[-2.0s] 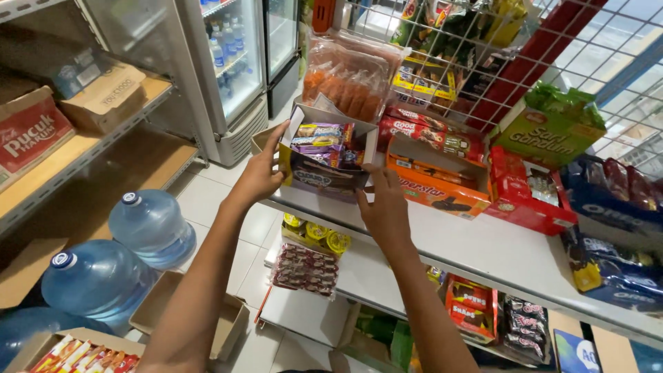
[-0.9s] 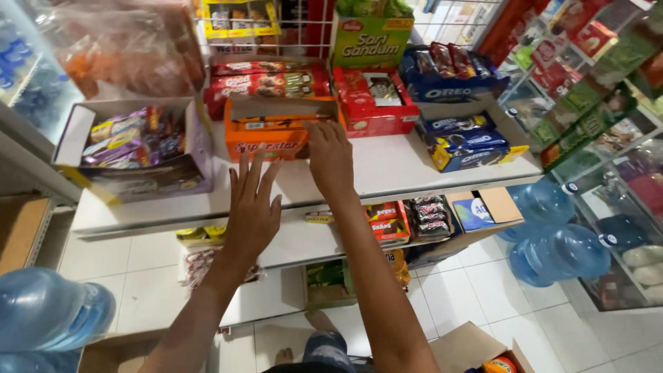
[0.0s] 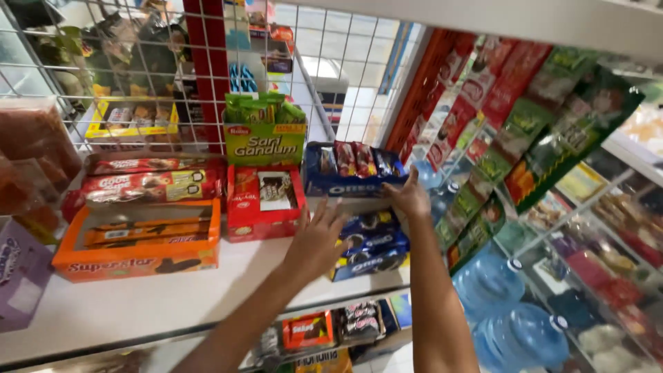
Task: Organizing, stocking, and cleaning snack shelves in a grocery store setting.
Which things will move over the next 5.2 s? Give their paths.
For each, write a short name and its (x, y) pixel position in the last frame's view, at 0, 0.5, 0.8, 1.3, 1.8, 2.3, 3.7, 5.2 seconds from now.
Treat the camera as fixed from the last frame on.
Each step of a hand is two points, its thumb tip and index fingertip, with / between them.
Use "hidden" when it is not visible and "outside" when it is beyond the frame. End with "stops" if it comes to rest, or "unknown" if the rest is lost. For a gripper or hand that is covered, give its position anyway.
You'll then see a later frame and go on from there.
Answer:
blue and yellow Oreo box: (371, 245) (371, 245) (371, 245) (371, 245) (371, 245) (370, 234) (374, 224) (374, 224)
left hand: (350, 244)/(344, 213) (305, 234)/(294, 205) (304, 234)/(295, 204) (290, 198)/(277, 165) (330, 216)/(326, 188) (345, 270)/(344, 246) (180, 285)/(175, 262) outside/(194, 369)
right hand: (384, 184)/(412, 164) (390, 185)/(399, 179) (395, 186)/(398, 181) (393, 185)/(397, 180) (389, 180)/(397, 174) (391, 262)/(396, 228) (290, 221)/(277, 210) outside

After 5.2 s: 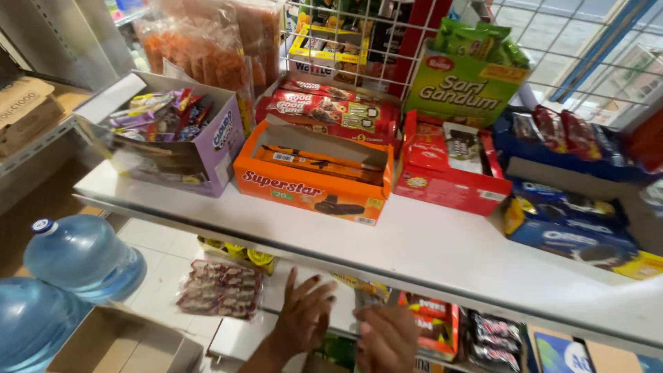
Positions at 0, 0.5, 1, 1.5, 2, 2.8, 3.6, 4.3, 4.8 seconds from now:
orange Snaps box: (430, 323) (430, 323) (430, 323) (430, 323) (408, 329) (413, 338) (411, 344) stops
black box of chocolate bars: (497, 341) (497, 341) (497, 341) (497, 341) (491, 322) (483, 276) (471, 258) (460, 263) (463, 265)
left hand: (327, 308)/(332, 299) (327, 286)/(323, 265) (335, 290)/(339, 273) (405, 349)/(409, 334) (371, 343)/(374, 339) (365, 347)/(371, 350) (374, 369)/(374, 354) (370, 371)/(369, 355) (368, 367)/(368, 351)
right hand: (357, 330)/(366, 324) (350, 289)/(352, 268) (354, 294)/(359, 275) (464, 359)/(511, 353) (498, 356)/(524, 341) (505, 306)/(519, 279) (502, 276)/(505, 262) (455, 272)/(468, 242) (449, 265)/(460, 247)

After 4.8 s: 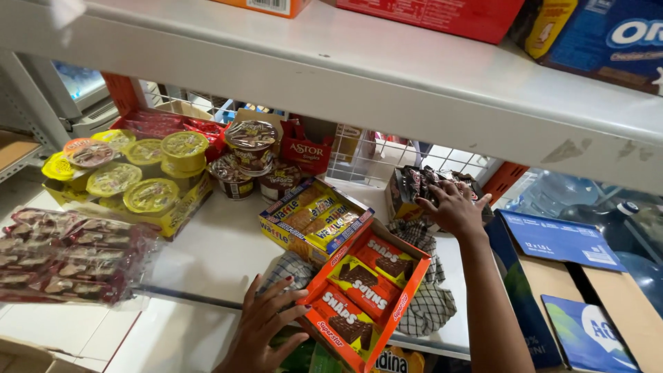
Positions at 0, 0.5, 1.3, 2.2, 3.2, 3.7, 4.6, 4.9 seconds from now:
orange Snaps box: (364, 292) (364, 288) (359, 288) (307, 316) (396, 300) (400, 307) stops
grey checkered cloth: (289, 273) (289, 273) (289, 273) (289, 273) (235, 290) (237, 259) (220, 268) (220, 268)
white checkered cloth: (429, 292) (429, 292) (429, 292) (429, 292) (429, 292) (493, 294) (607, 308) (606, 323)
left hand: (306, 336)/(303, 308) (305, 334)/(303, 308) (304, 320)/(304, 313) (231, 304)/(234, 297) (199, 303)/(209, 281) (216, 284)/(216, 252) (247, 307)/(232, 273) (312, 289)/(311, 254)
right hand: (417, 202)/(430, 183) (400, 186)/(406, 168) (414, 290)/(430, 250) (380, 356)/(405, 280) (430, 337)/(452, 332) (471, 317)/(519, 326) (611, 321)/outside (428, 342)/(450, 283)

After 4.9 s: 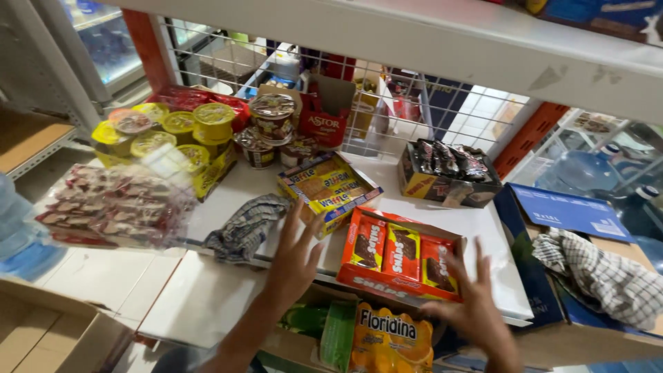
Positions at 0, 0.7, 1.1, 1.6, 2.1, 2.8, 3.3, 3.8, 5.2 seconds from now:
orange Snaps box: (402, 257) (443, 265) (482, 265) (478, 265) (478, 264) (474, 265) (475, 266) (478, 266) (479, 272)
yellow Waffle box: (328, 190) (324, 209) (321, 216) (368, 205) (368, 194) (376, 182) (373, 184) (374, 184) (379, 170)
white checkered cloth: (601, 275) (601, 275) (581, 254) (588, 264) stops
left hand: (323, 244)/(323, 211) (285, 240)/(285, 223) (285, 250)/(278, 230) (332, 218)/(329, 189) (334, 210)/(324, 203) (350, 203)/(342, 194) (344, 204)/(337, 195) (344, 206)/(338, 195) (374, 194)/(403, 177)
right hand: (429, 298)/(451, 246) (499, 295)/(497, 277) (555, 268)/(555, 261) (482, 292)/(498, 266) (483, 296)/(497, 271) (480, 297)/(491, 276) (483, 295)/(492, 278) (484, 295)/(495, 277) (456, 318)/(490, 289)

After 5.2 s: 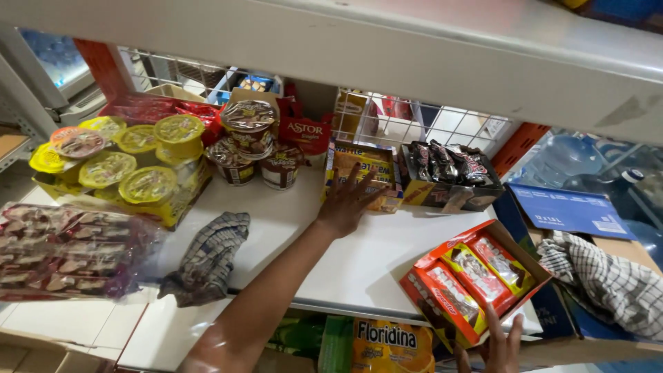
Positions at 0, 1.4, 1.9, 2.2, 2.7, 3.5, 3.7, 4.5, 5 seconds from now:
orange Snaps box: (474, 283) (443, 222) stops
yellow Waffle box: (363, 176) (347, 166) stops
grey checkered cloth: (207, 259) (207, 259) (207, 259) (207, 259) (207, 259) (207, 259) (207, 259) (207, 259) (178, 249)
clear pack of maroon snacks: (73, 252) (73, 252) (43, 252) (52, 255) (52, 250) (335, 226) (337, 224) (331, 222) (320, 219)
left hand: (358, 206)/(389, 187) (22, 318)/outside outside outside outside (315, 259)/(272, 209) (311, 257)/(271, 205) (307, 253)/(283, 203) (166, 269)/(171, 239)
right hand: (453, 340)/(490, 309) (167, 309)/(186, 241) (51, 311)/(54, 239) (57, 301)/(62, 239) (90, 324)/(90, 241) (354, 258)/(371, 220) (355, 256)/(379, 229) (347, 258)/(356, 218) (311, 254)/(324, 211)

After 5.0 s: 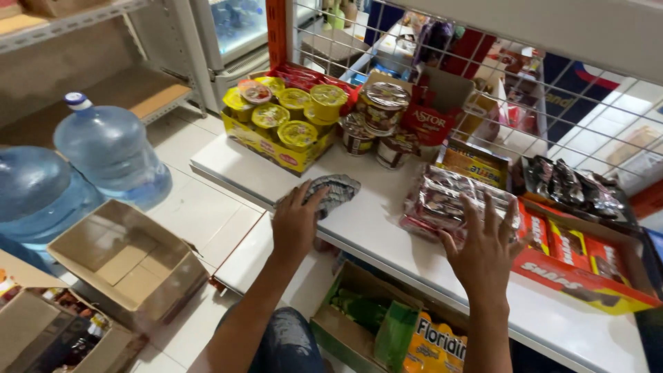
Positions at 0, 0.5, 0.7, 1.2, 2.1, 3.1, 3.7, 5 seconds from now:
grey checkered cloth: (329, 195) (298, 176) stops
left hand: (311, 209)/(323, 186) (277, 158)/(249, 111) (269, 150)/(248, 113) (262, 145)/(243, 125) (281, 173)/(258, 141) (361, 135)/(358, 121) (352, 145)/(358, 130) (345, 149)/(352, 123)
right hand: (440, 234)/(466, 197) (328, 190)/(341, 158) (302, 166)/(323, 140) (307, 157)/(325, 140) (374, 112)/(402, 85) (384, 148)/(415, 137) (377, 161)/(415, 147) (370, 147)/(423, 102)

